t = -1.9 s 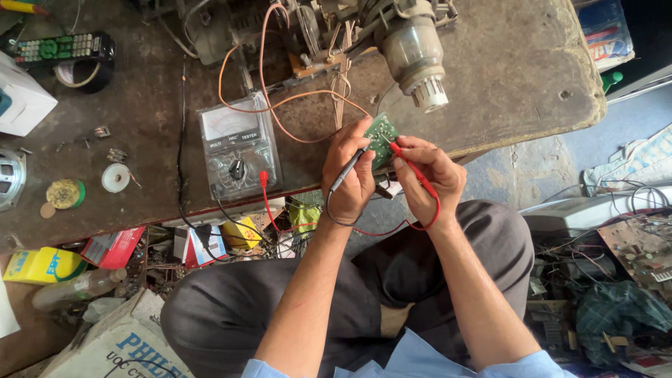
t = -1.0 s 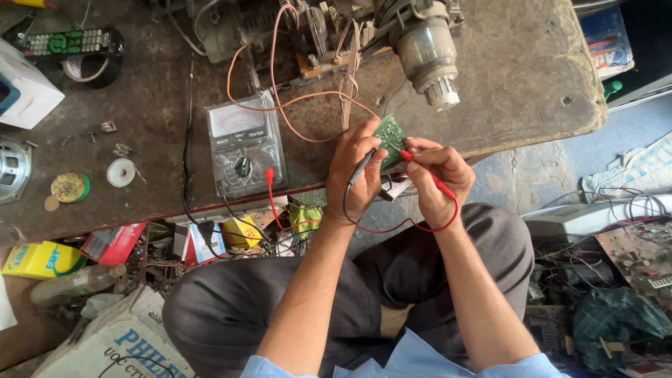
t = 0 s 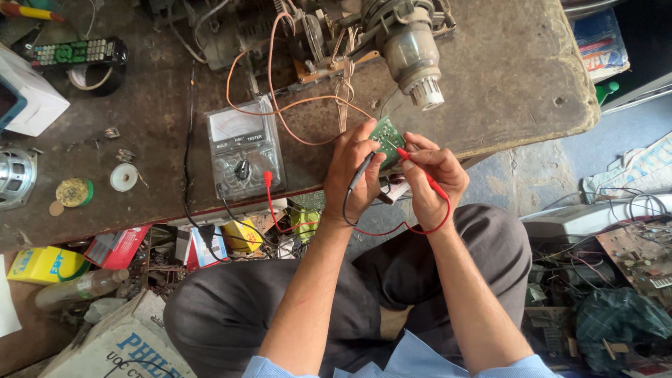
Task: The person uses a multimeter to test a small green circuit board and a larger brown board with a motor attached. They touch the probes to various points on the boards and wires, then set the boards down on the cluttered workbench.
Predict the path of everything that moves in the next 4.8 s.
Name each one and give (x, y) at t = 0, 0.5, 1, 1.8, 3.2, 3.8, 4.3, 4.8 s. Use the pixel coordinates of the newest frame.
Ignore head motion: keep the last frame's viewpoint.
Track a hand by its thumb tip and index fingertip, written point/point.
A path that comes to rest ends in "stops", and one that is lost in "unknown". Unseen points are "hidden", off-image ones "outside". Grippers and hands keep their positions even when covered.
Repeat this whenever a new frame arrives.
red multimeter probe: (421, 170) (418, 164) (420, 165) (420, 165) (425, 162) (429, 162) stops
black multimeter probe: (361, 170) (365, 173) (366, 173) (367, 176) stops
right hand: (408, 161)/(414, 161) (408, 159)/(410, 153) (409, 160)/(412, 154) (410, 160)/(413, 156) (417, 156)/(418, 154) (419, 154)/(419, 154) (427, 153)/(428, 152) (423, 156)/(424, 158)

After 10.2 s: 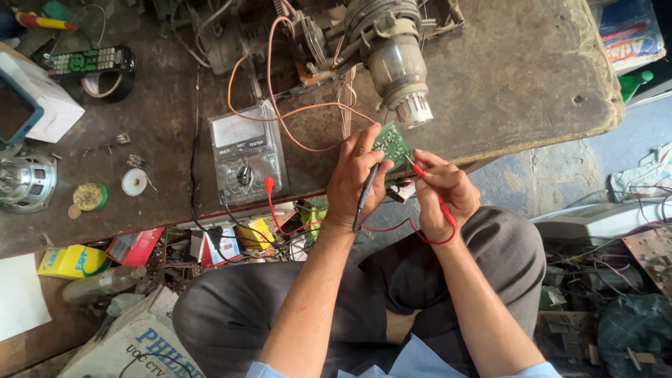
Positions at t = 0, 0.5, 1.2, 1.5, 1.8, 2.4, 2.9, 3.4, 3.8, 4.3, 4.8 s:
small green and brown circuit board: (391, 146) (391, 147) (389, 161) (403, 163) (414, 165) (405, 170) (402, 172) (399, 164) stops
red multimeter probe: (432, 190) (419, 189) (410, 187) (431, 185) (436, 187) (440, 188) (434, 187) (436, 193) (424, 195) (416, 191) (417, 190)
black multimeter probe: (368, 186) (366, 187) (308, 212) (324, 201) (362, 236) (366, 239) (374, 252) (374, 242) (372, 235) (346, 221) (363, 202)
left hand: (394, 159)/(377, 151) (392, 161)/(375, 151) (329, 196)/(330, 192) (342, 189)/(343, 185) (394, 217)/(383, 203) (390, 222)/(380, 213) (395, 234)/(387, 227) (395, 227)/(386, 220) (396, 224)/(384, 212) (365, 207)/(364, 192) (386, 187)/(382, 179)
right hand: (422, 174)/(429, 181) (411, 177)/(416, 182) (395, 186)/(406, 176) (414, 186)/(412, 171) (407, 182)/(422, 170) (413, 176)/(426, 175) (409, 175)/(421, 173) (416, 181)/(420, 183) (408, 185)/(410, 185) (400, 186)/(403, 180) (401, 184)/(403, 180)

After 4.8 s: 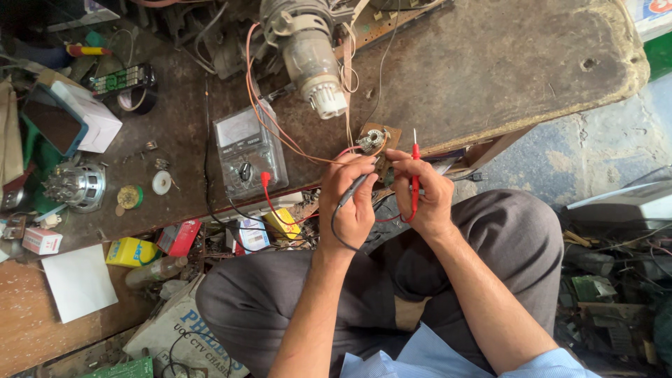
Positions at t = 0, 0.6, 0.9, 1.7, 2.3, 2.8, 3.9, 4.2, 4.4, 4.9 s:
red multimeter probe: (416, 174) (428, 172) (430, 178) (435, 176) (426, 181) (428, 179) (425, 180) (424, 180) (425, 179) (423, 175)
black multimeter probe: (352, 189) (357, 176) (357, 175) (357, 167) stops
left hand: (375, 173)/(368, 165) (375, 168)/(365, 156) (376, 168)/(365, 159) (377, 165)/(367, 157) (377, 165)/(370, 157) (381, 165)/(374, 154) (378, 161)/(370, 154) stops
right hand: (401, 169)/(400, 165) (426, 179)/(413, 156) (439, 169)/(427, 160) (419, 171)/(429, 166) (407, 174)/(420, 172) (410, 170)/(422, 171) (407, 170)/(419, 172) (405, 171)/(418, 173) (405, 170)/(420, 173) (404, 163)/(420, 167)

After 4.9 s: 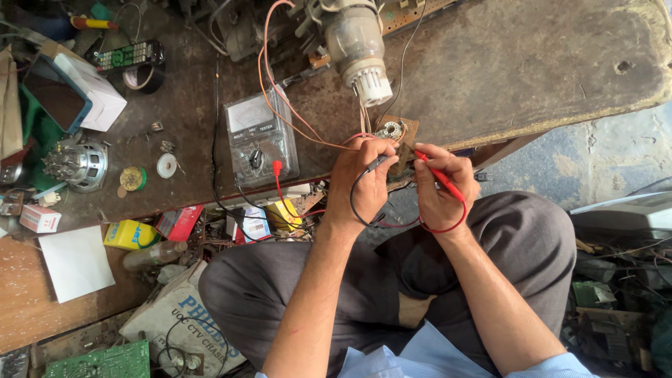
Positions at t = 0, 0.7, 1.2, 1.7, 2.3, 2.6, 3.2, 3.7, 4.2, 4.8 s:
right hand: (419, 160)/(435, 166) (427, 159)/(444, 157) (427, 159)/(445, 159) (417, 158)/(435, 159) (420, 160)/(439, 161) (420, 163)/(441, 164) (431, 164)/(451, 166) (430, 167)/(447, 168) stops

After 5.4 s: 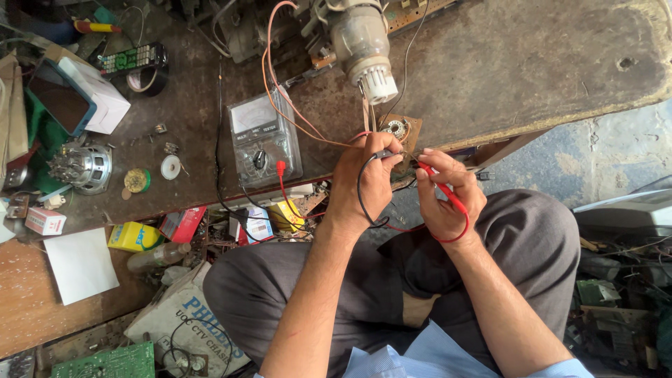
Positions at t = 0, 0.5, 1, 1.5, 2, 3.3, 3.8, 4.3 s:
red multimeter probe: (439, 184) (439, 182) (440, 179) (453, 193) (408, 250) (350, 177) (368, 169) (371, 152)
black multimeter probe: (382, 154) (382, 155) (387, 152) (379, 182) (392, 249) (426, 211) (427, 196) (428, 198)
left hand: (400, 154)/(392, 146) (400, 156)/(392, 146) (401, 153)/(393, 143) (391, 171)/(386, 164) (396, 250)/(379, 241) (369, 178)/(363, 169) (383, 166)/(376, 159) (387, 151)/(380, 145)
right hand: (419, 166)/(440, 174) (417, 166)/(437, 174) (419, 161)/(441, 170) (436, 184)/(449, 181) (394, 244)/(389, 230) (418, 204)/(426, 202) (412, 186)/(418, 180) (412, 187)/(418, 181)

